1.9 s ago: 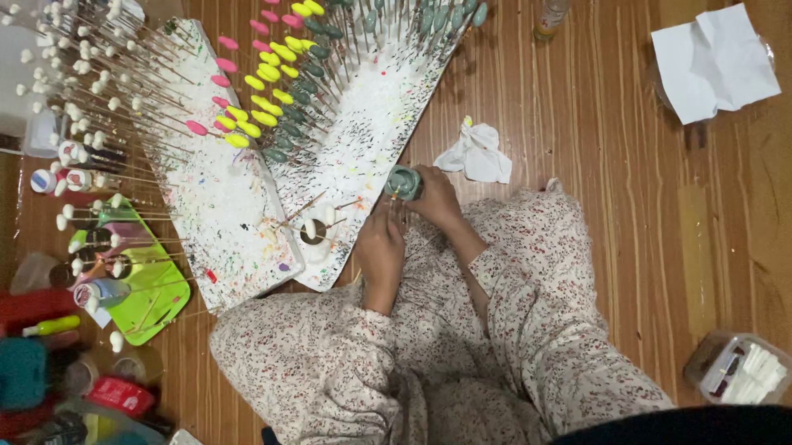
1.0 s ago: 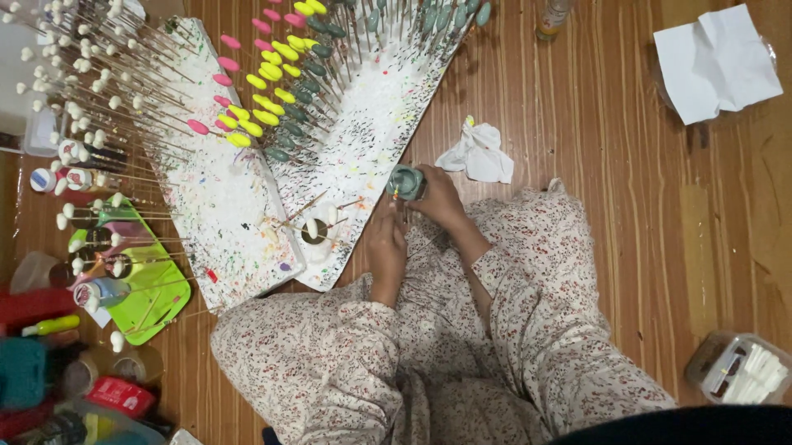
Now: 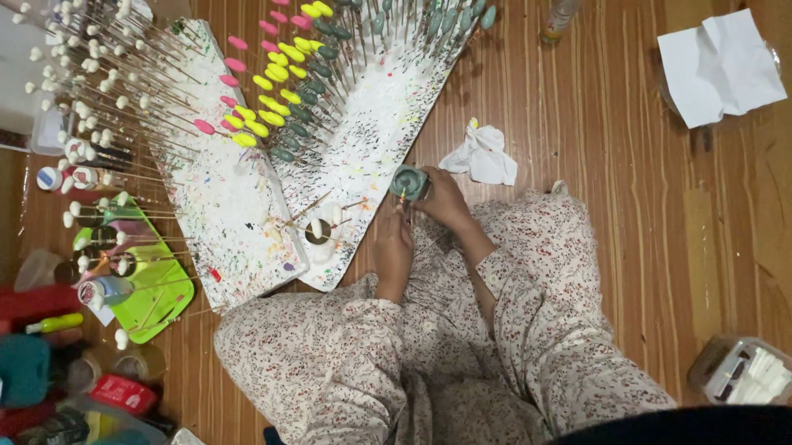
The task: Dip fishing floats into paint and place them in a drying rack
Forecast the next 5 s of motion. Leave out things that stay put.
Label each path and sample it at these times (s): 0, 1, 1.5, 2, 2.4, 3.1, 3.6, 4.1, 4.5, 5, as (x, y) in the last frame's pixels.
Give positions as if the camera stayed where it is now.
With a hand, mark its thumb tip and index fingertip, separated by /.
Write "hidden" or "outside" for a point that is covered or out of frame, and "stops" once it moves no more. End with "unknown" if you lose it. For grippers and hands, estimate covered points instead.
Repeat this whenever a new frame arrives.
left hand: (401, 225)/(401, 209) (400, 210)/(399, 191) stops

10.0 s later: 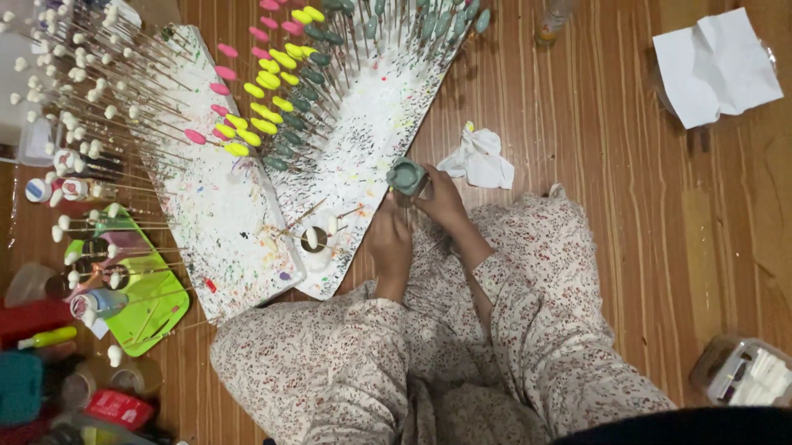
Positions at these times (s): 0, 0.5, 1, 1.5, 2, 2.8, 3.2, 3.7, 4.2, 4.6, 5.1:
grey-green fishing float on a stick: (391, 200) (393, 198) (392, 199) (397, 197) (402, 197) (403, 196) (405, 198) (400, 197) (402, 201) (408, 212) (431, 213)
left hand: (393, 213)/(393, 198) (394, 210)/(394, 194) (396, 212)/(392, 194) (398, 207)/(396, 192) (406, 208)/(403, 191) (406, 209)/(403, 193) (409, 210)/(405, 193) (405, 213)/(400, 196) (399, 208)/(399, 199) (406, 213)/(405, 209) (396, 226)/(398, 222)
right hand: (412, 203)/(423, 165) (413, 200)/(426, 162) (415, 202)/(426, 162) (415, 201)/(427, 161) (418, 202)/(427, 162) (418, 199)/(429, 160) (418, 202)/(430, 162) (422, 199)/(432, 160) (429, 190)/(429, 180) (411, 210)/(412, 196) (431, 183)/(428, 180)

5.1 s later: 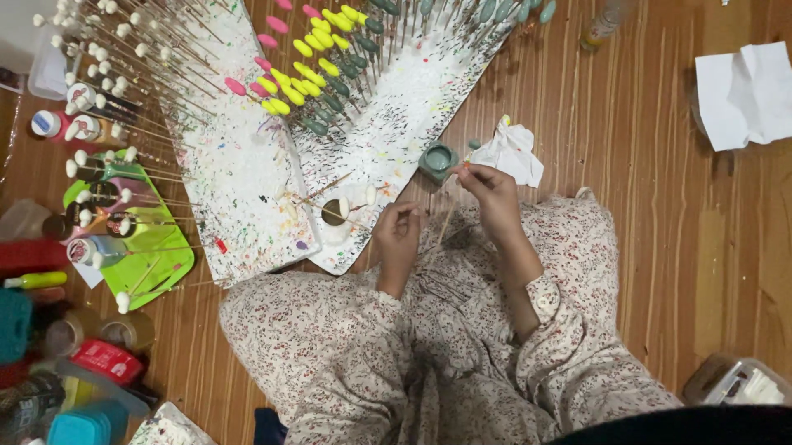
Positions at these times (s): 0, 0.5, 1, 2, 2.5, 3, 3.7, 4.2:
grey-green fishing float on a stick: (455, 200) (472, 221) (483, 227) (490, 235) (489, 234) (478, 233) stops
white fishing float on a stick: (376, 192) (376, 192) (376, 192) (380, 202) (370, 232) (385, 265) (411, 268) (415, 271)
left hand: (415, 209)/(418, 205) (407, 212)/(409, 209) (399, 211)/(398, 207) (396, 203)/(391, 191) (396, 204)/(398, 197) (406, 222)/(413, 201) (434, 226)/(442, 206) (442, 225)/(447, 206)
right hand: (460, 170)/(456, 166) (478, 178)/(464, 175) (495, 185)/(490, 186) (493, 192)/(490, 190) (492, 191)/(486, 188) (482, 191)/(476, 189) stops

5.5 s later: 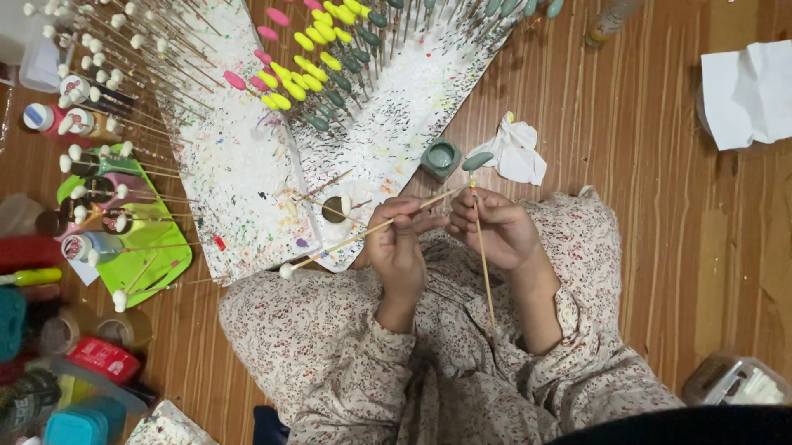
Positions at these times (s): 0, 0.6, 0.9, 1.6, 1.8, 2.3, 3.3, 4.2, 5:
grey-green fishing float on a stick: (479, 232) (481, 246) (481, 248) (481, 247) (481, 247) (481, 248) (474, 199) (476, 214) (475, 214)
white fishing float on a stick: (369, 231) (372, 229) (376, 234) (376, 234) (375, 234) (376, 235) (370, 265) (371, 283) (369, 290)
left hand: (398, 212)/(417, 205) (411, 206)/(426, 198) (415, 205)/(429, 201) (414, 206)/(430, 202) (413, 204)/(428, 200) (412, 206)/(427, 201) (391, 233)/(405, 220) (399, 265)/(415, 257) (409, 266)/(425, 257)
right hand: (479, 200)/(472, 199) (477, 207)/(468, 209) (478, 208)/(468, 210) (478, 209)/(468, 209) (478, 209)/(469, 211) (478, 209)/(467, 212) (468, 200)/(456, 195) (470, 202)/(463, 203) (467, 202)/(461, 203)

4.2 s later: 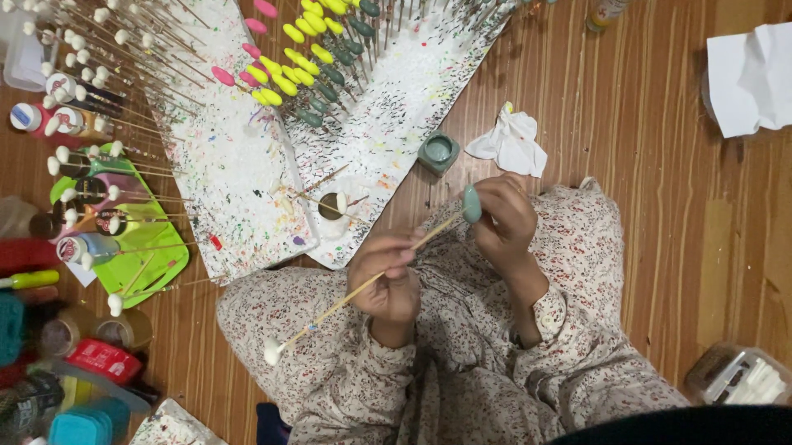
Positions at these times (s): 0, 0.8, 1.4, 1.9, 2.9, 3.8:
grey-green fishing float on a stick: (475, 208) (474, 208) (473, 209) (474, 210) (477, 155) (476, 31)
white fishing float on a stick: (368, 283) (365, 290) (366, 290) (364, 295) (353, 199) (385, 152)
left hand: (395, 264)/(412, 255) (405, 266)/(422, 255) (407, 265)/(424, 255) (397, 276)/(415, 261) (378, 160)/(392, 157) (389, 130)/(398, 126)
right hand: (469, 195)/(461, 196) (465, 195)/(459, 197) (466, 194)/(459, 198) (463, 196)/(458, 197) (470, 154)/(469, 153) (465, 21)/(459, 16)

